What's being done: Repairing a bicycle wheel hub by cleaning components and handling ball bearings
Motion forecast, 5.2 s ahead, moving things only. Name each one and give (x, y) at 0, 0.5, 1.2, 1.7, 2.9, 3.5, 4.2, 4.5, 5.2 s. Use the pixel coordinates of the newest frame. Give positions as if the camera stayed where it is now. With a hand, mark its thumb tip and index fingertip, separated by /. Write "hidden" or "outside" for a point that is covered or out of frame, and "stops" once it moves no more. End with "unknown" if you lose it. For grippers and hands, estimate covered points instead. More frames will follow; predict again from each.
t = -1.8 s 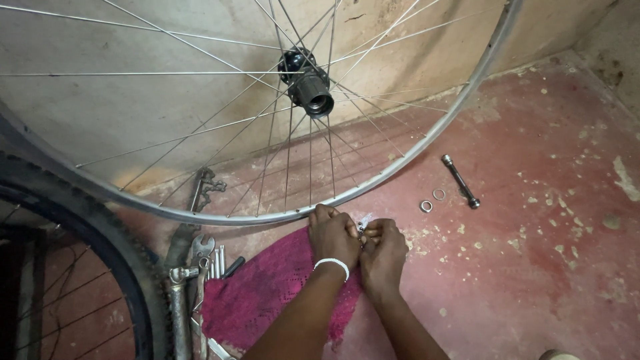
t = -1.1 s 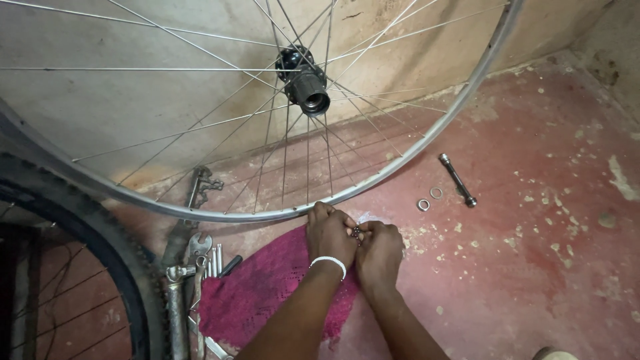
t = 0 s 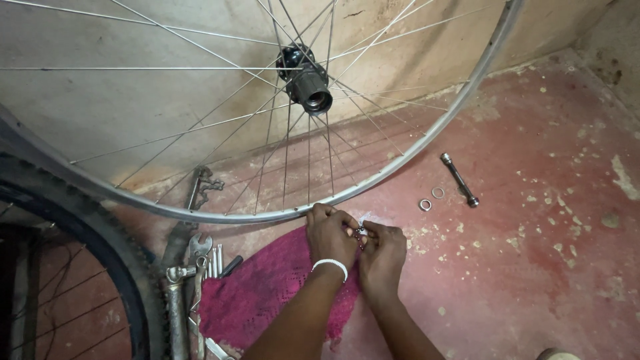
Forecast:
bunch of small steel ball bearings: (360, 233) (358, 234) (360, 240) (358, 235) (358, 243) (357, 243) (352, 250) stops
left hand: (354, 233)/(357, 228) (352, 232)/(355, 234) (346, 231)/(357, 225) (345, 229)/(354, 224) (350, 238)/(352, 237) (342, 235)/(353, 230) (331, 242)/(339, 233) (338, 244)/(333, 225) (349, 278)/(312, 241)
right hand: (368, 239)/(362, 224) (365, 234)/(361, 231) (373, 239)/(371, 226) (370, 234)/(367, 231) (369, 246)/(361, 238) (368, 244)/(357, 236) (377, 254)/(369, 248) (371, 255)/(371, 245) (372, 250)/(373, 249)

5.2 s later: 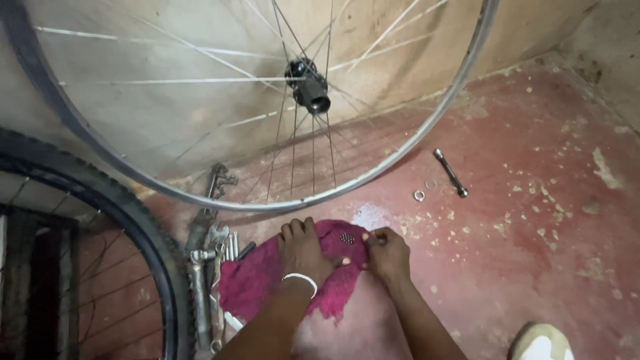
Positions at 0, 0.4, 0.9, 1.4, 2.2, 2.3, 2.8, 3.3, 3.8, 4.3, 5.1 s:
magenta knitted cloth: (280, 270) (282, 282) (285, 281) (323, 283) (334, 255) (328, 247) (319, 168) (336, 193) (307, 182) (302, 181) (384, 138)
left hand: (344, 259)/(312, 228) (354, 272)/(320, 246) (332, 261)/(331, 238) (368, 212)/(343, 207) outside outside outside outside outside/(345, 31) outside/(325, 20) outside
right hand: (366, 237)/(367, 237) (360, 234)/(364, 238) (358, 239)/(357, 238) (353, 170)/(354, 176) outside (368, 21)/outside outside (309, 3)/(280, 21) (343, 77)/(315, 64) (313, 43)/(321, 81) outside/(378, 13)

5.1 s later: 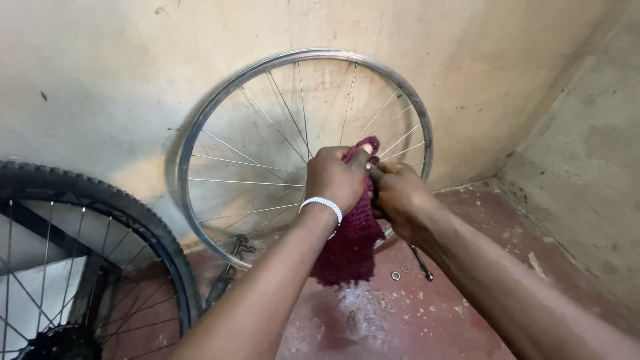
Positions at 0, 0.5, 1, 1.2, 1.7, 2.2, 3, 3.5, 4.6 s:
magenta knitted cloth: (352, 228) (333, 229) (334, 233) (327, 231) (333, 234) (332, 235) (323, 231) stops
left hand: (365, 153)/(367, 173) (357, 151)/(358, 165) (345, 155)/(352, 173) (349, 157)/(350, 171) (349, 161)/(353, 173) (354, 164)/(354, 175) (349, 168)/(348, 175) (353, 165)/(355, 177) (351, 160)/(352, 173)
right hand: (360, 169)/(356, 182) (347, 173)/(343, 174) (344, 176)/(338, 189) (348, 181)/(338, 182) (342, 184)/(342, 186) (342, 195)/(343, 191) (348, 191)/(347, 192) (343, 199)/(341, 191) (357, 178)/(347, 193)

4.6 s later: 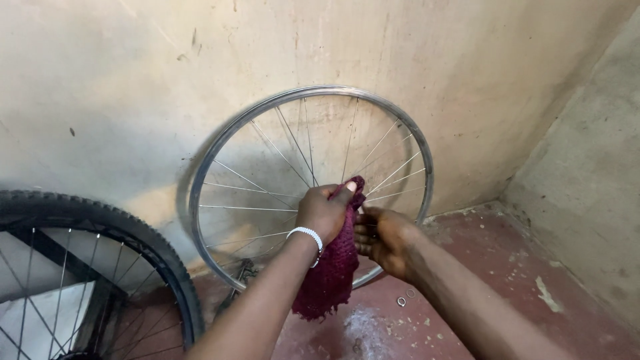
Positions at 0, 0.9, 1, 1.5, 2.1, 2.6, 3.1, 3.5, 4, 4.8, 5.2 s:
magenta knitted cloth: (333, 258) (339, 258) (340, 258) (344, 262) (342, 269) (349, 268) (344, 266) (350, 270) (351, 271) (345, 281) (344, 269)
bunch of small steel ball bearings: hidden (350, 207) (353, 207) (358, 214) (352, 219) (351, 228) (347, 224) (345, 228) hidden hidden hidden
left hand: (354, 189)/(355, 200) (342, 178)/(353, 185) (347, 179)/(358, 186) (342, 191)/(348, 203) (353, 209)/(353, 223) (355, 216)/(353, 225) (347, 205)/(348, 219) (342, 205)/(348, 215) (349, 206)/(356, 216) (346, 202)/(356, 212) (344, 202)/(355, 212)
right hand: (360, 205)/(351, 220) (364, 198)/(357, 203) (353, 183)/(344, 195) (362, 208)/(359, 204) (360, 218)/(360, 215) (348, 231)/(355, 230) (348, 207)/(350, 221) (343, 220)/(349, 222) (342, 222)/(339, 227) (336, 214)/(335, 206) (341, 226)/(355, 219)

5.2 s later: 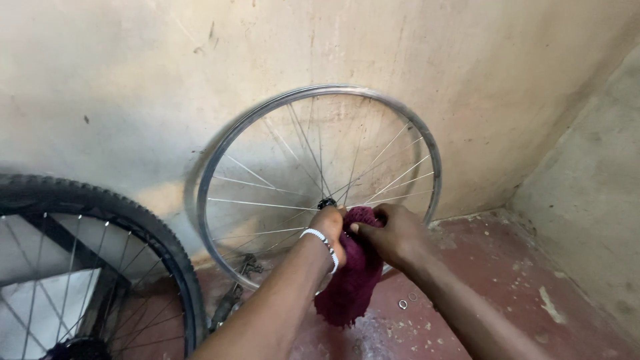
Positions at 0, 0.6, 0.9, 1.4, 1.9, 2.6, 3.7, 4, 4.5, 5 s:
magenta knitted cloth: (354, 270) (365, 282) (368, 291) (367, 283) (362, 267) (368, 283) (362, 282) (369, 292) (361, 284) (375, 288)
left hand: (356, 203)/(366, 214) (360, 203)/(367, 212) (365, 201)/(375, 211) (362, 206)/(371, 209) (348, 206)/(362, 208) (339, 205)/(360, 207) (358, 206)/(375, 207) (365, 205)/(381, 208) (357, 209)/(376, 213) (368, 208)/(382, 214)
right hand: (353, 227)/(366, 221) (362, 234)/(366, 225) (362, 232)/(363, 228) (364, 235)/(365, 230) (359, 229)/(356, 226) (349, 239)/(351, 235) (350, 242)/(343, 238) (370, 239)/(360, 234) (351, 245)/(343, 238) (367, 232)/(360, 237)

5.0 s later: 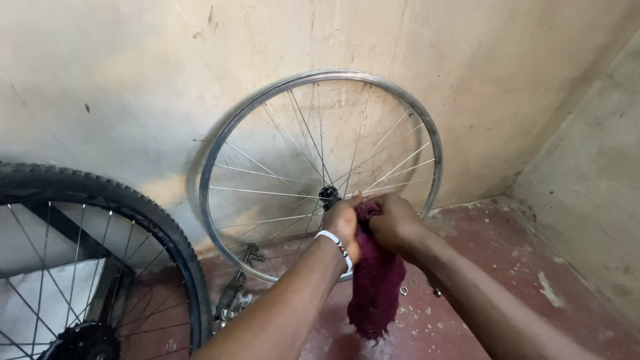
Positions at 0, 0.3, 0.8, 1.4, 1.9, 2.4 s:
magenta knitted cloth: (376, 272) (369, 264) (362, 258) stops
left hand: (369, 194)/(383, 199) (373, 187)/(383, 198) (356, 183)/(384, 189) (365, 183)/(375, 189) (358, 183)/(386, 183) (359, 183)/(371, 193)
right hand: (369, 218)/(361, 223) (373, 218)/(363, 222) (346, 216)/(348, 209) (354, 219)/(347, 210) (342, 212)/(343, 205) (348, 219)/(344, 207)

